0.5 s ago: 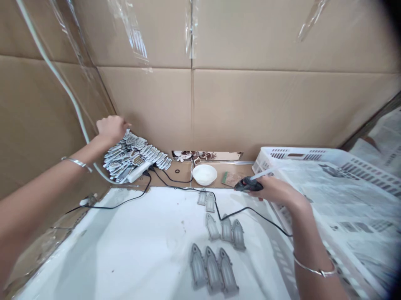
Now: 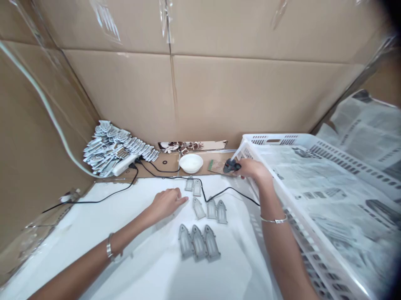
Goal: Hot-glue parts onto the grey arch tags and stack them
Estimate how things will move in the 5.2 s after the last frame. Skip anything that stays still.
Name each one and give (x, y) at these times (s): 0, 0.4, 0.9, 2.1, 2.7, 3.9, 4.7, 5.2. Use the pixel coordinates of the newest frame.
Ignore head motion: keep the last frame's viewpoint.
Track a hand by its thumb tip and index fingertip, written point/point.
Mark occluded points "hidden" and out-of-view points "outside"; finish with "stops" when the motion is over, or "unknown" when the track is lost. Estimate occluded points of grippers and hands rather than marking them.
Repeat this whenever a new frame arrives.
black hot glue gun: (231, 167) (231, 166) (230, 159) (214, 155) (214, 156) (230, 159) (216, 153) (213, 157)
grey arch tag: (189, 184) (190, 182) (183, 189) (187, 144) (189, 145) (189, 148) (190, 155) (191, 156)
left hand: (184, 195)/(179, 198) (194, 182)/(187, 186) (187, 194)/(177, 192) (192, 150)/(187, 142) (195, 150)/(189, 142) (193, 153)/(185, 149) (192, 152)/(189, 155) (192, 153)/(191, 154)
right hand: (235, 174)/(239, 176) (237, 175)/(238, 174) (234, 165)/(234, 163) (219, 155)/(217, 160) (218, 154)/(222, 164) (231, 164)/(233, 161) (215, 157)/(215, 158) (219, 160)/(215, 162)

